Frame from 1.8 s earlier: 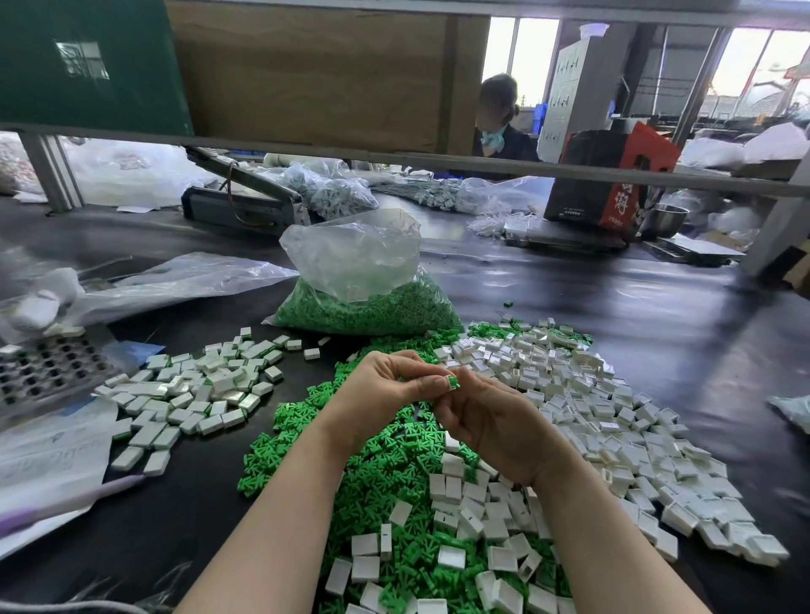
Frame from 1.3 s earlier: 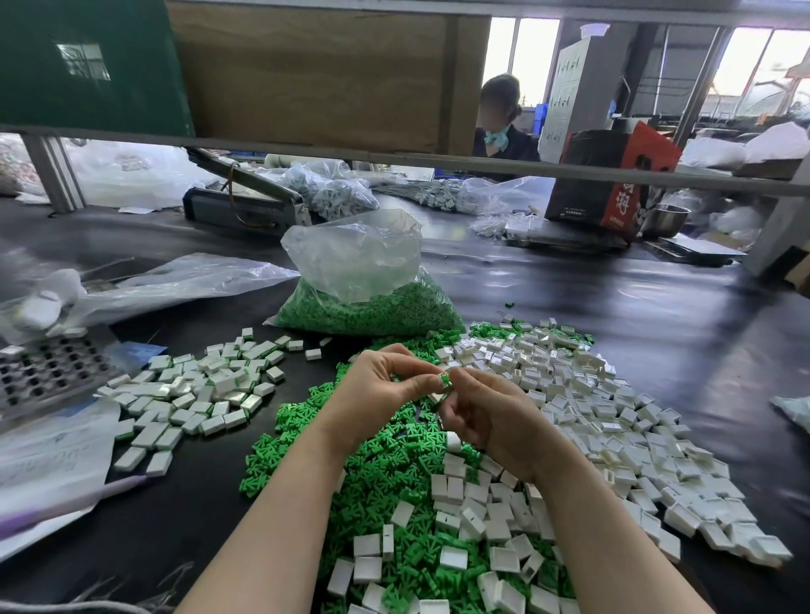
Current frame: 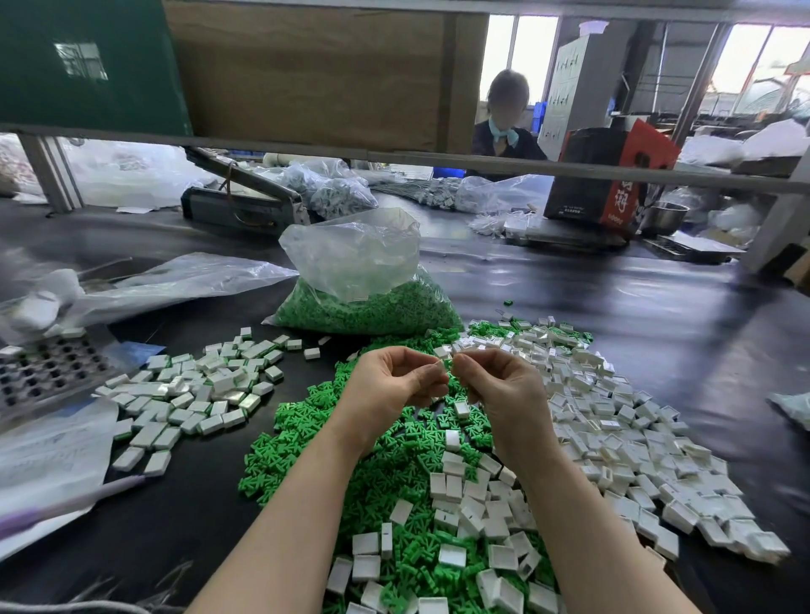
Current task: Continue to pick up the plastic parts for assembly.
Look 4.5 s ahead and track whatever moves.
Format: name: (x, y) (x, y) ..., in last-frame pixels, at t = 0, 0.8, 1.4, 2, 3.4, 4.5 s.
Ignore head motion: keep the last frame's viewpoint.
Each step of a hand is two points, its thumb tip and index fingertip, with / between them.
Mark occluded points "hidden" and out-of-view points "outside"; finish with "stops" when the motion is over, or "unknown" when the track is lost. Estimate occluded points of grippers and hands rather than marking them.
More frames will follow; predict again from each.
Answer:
white plastic housing: (443, 368) (439, 394) (437, 398) (436, 397) (437, 398) (430, 402)
green plastic insert: (449, 366) (442, 382) hidden hidden hidden hidden
left hand: (440, 369)/(441, 367) (437, 379)/(434, 405) (440, 395)/(443, 416) (438, 399)/(434, 417) (440, 399)/(439, 418) (430, 405)/(438, 405)
right hand: (454, 360)/(455, 361) (442, 379)/(444, 411) (436, 399)/(448, 424) (435, 402)/(449, 427) (435, 404)/(451, 428) (425, 391)/(433, 422)

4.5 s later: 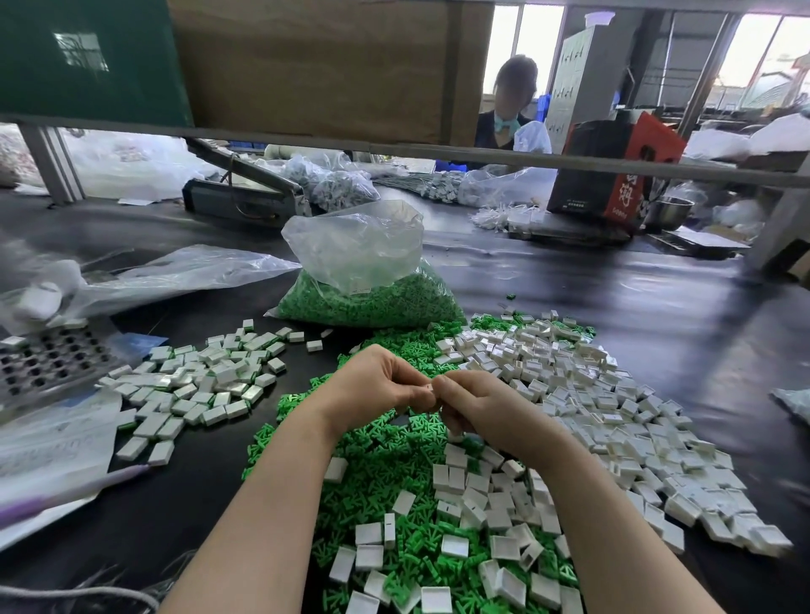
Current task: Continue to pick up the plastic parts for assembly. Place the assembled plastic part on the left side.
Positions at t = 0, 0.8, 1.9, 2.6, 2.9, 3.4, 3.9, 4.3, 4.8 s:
white plastic housing: (433, 394) (379, 589) stops
white plastic housing: hidden hidden (427, 383) (414, 342) (420, 339) (427, 340) (443, 346) stops
left hand: (433, 397)/(440, 397) (407, 365)/(416, 383) (429, 372)/(431, 372) (426, 343)/(416, 344) (418, 338)/(421, 329) (426, 347)/(424, 342) (432, 353)/(435, 345) (443, 354)/(433, 338) (443, 354)/(430, 344)
right hand: (428, 383)/(435, 414) (404, 469)/(393, 476) (426, 391)/(429, 363) (435, 373)/(439, 365) (449, 357)/(446, 344) (455, 348)/(445, 331) (459, 342)/(459, 337) (457, 343)/(455, 340) (453, 344)/(450, 345)

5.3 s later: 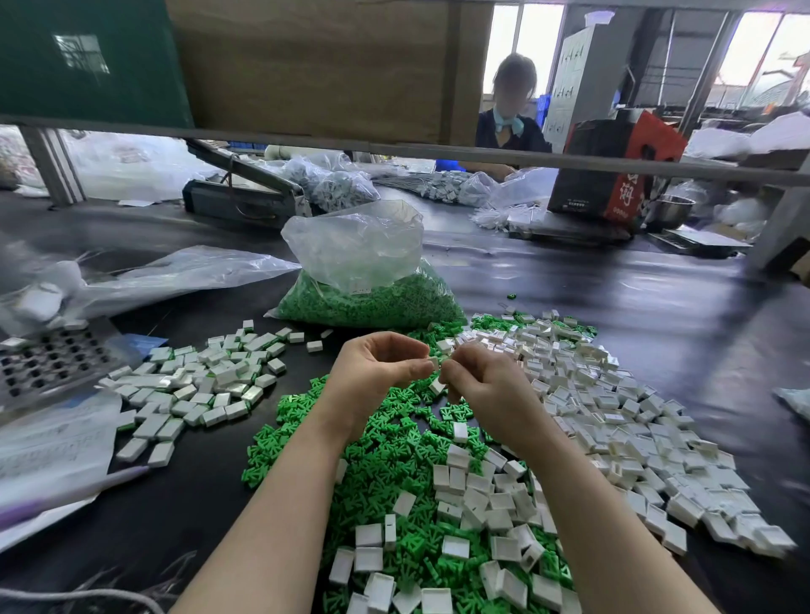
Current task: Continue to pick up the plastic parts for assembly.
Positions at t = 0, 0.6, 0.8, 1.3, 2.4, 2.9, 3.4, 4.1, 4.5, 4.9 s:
white plastic housing: (433, 363) (437, 375) (438, 380) (440, 395) (440, 400) (438, 388) (441, 399) (439, 373) (437, 376) (435, 380)
green plastic insert: (446, 360) (441, 372) (440, 376) hidden hidden hidden hidden (449, 372) (444, 369) (442, 375)
left hand: (438, 367)/(432, 355) (436, 367)/(435, 390) (438, 374)/(437, 395) (440, 393)/(440, 412) (443, 399)/(439, 416) (441, 386)/(442, 402) (444, 396)/(448, 409) (440, 372)/(436, 390) (435, 366)/(432, 393) (436, 373)/(428, 396)
right hand: (441, 364)/(445, 383) (442, 371)/(437, 391) (440, 379)/(443, 403) (438, 396)/(438, 415) (438, 406)/(444, 424) (436, 391)/(443, 413) (439, 403)/(441, 419) (451, 371)/(461, 394) (447, 370)/(445, 388) (442, 378)/(447, 396)

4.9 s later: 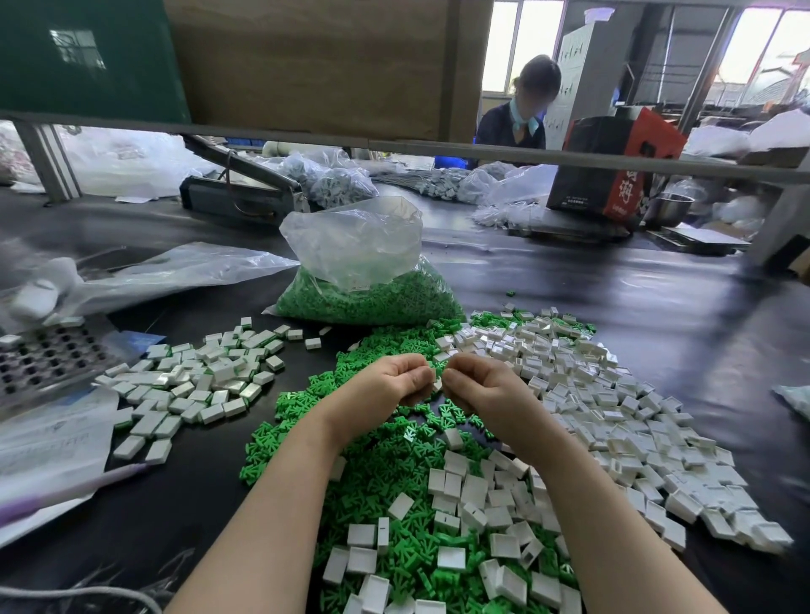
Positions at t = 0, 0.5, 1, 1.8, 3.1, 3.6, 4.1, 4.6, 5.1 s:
white plastic housing: (434, 377) (436, 385) (438, 397) (439, 393) (438, 373) (444, 378) (444, 381) (446, 383) (451, 384)
left hand: (435, 371)/(426, 394) (437, 382)/(436, 399) (440, 399)/(444, 415) (437, 392)/(441, 410) (438, 379)/(440, 376) (442, 378)/(445, 369) (441, 383)/(448, 372) (443, 383)/(448, 373) (449, 382)/(456, 375)
right hand: (441, 375)/(446, 393) (438, 389)/(446, 409) (436, 405)/(438, 420) (437, 399)/(444, 419) (446, 364)/(452, 398) (449, 362)/(427, 387) (450, 370)/(429, 393) (448, 366)/(430, 399) (454, 357)/(433, 394)

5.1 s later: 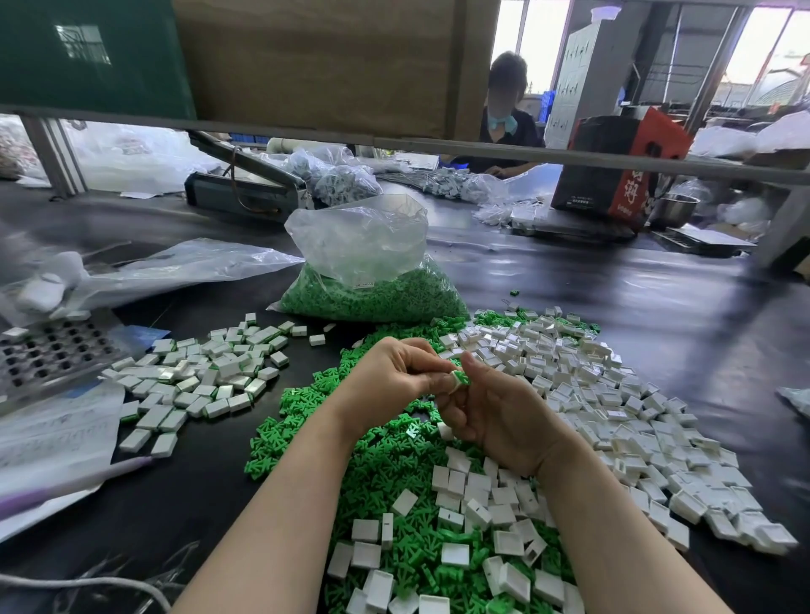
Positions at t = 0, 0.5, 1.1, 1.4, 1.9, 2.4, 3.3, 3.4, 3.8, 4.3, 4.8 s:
white plastic housing: (456, 381) (458, 384) (458, 387) (457, 390) (458, 391) (457, 393) (444, 364) (443, 366) (435, 363) (443, 371) (440, 368)
green plastic insert: (461, 376) (463, 378) (463, 381) (462, 384) (463, 383) (462, 386) (449, 364) stops
left hand: (454, 379)/(461, 373) (455, 382)/(463, 375) (452, 387)/(461, 377) (454, 391)/(461, 381) (457, 390)/(468, 384) (457, 395)/(468, 388) (438, 367)/(441, 375) (438, 367)/(439, 380) (429, 360)/(440, 359) (436, 365)/(447, 363) (436, 358)/(437, 375)
right hand: (459, 354)/(438, 391) (462, 348)/(440, 391) (458, 354)/(441, 388) (459, 356)/(442, 391) (454, 353)/(436, 388) (455, 358)/(434, 388) (449, 356)/(451, 392) (451, 357)/(452, 390) (457, 362)/(448, 382) (445, 379)/(452, 403) (445, 374)/(451, 401)

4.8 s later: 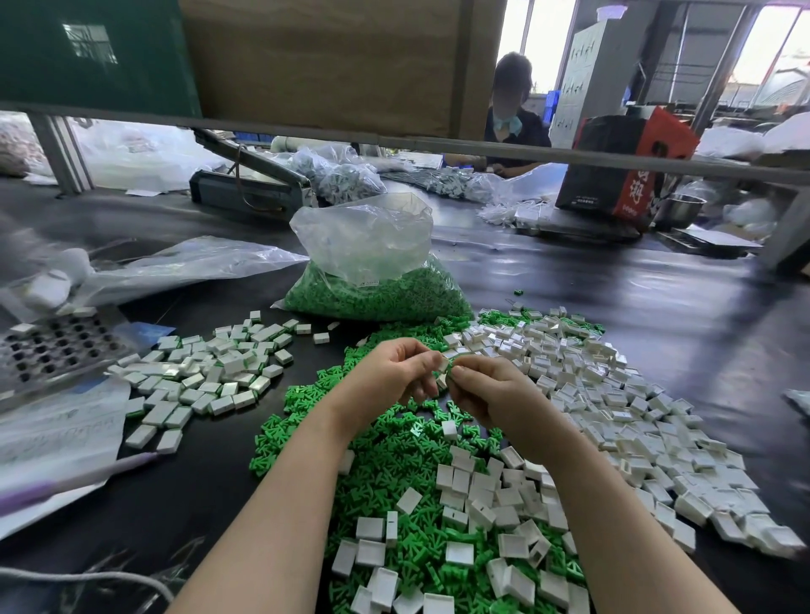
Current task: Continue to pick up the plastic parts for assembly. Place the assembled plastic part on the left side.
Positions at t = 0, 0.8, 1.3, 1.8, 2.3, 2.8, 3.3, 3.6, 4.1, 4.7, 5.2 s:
white plastic housing: (444, 367) (446, 388) (446, 389) (443, 383) (443, 402) (460, 592) stops
left hand: (441, 357)/(441, 374) (447, 381)/(445, 404) (445, 384)/(443, 407) (439, 378)/(436, 403) (432, 343)/(418, 398) (428, 338)/(423, 393) (446, 357)/(441, 393) (459, 375)/(459, 366) (417, 359)/(427, 356) (436, 387)/(457, 365) (443, 369)/(430, 356)
right hand: (450, 373)/(455, 399) (443, 393)/(452, 416) (445, 399)/(449, 419) (441, 389)/(439, 414) (447, 401)/(436, 406) (509, 376)/(499, 368) (504, 392)/(503, 383) (467, 369)/(467, 364) (453, 377)/(438, 369) (467, 362)/(467, 356) (468, 358)/(469, 347)

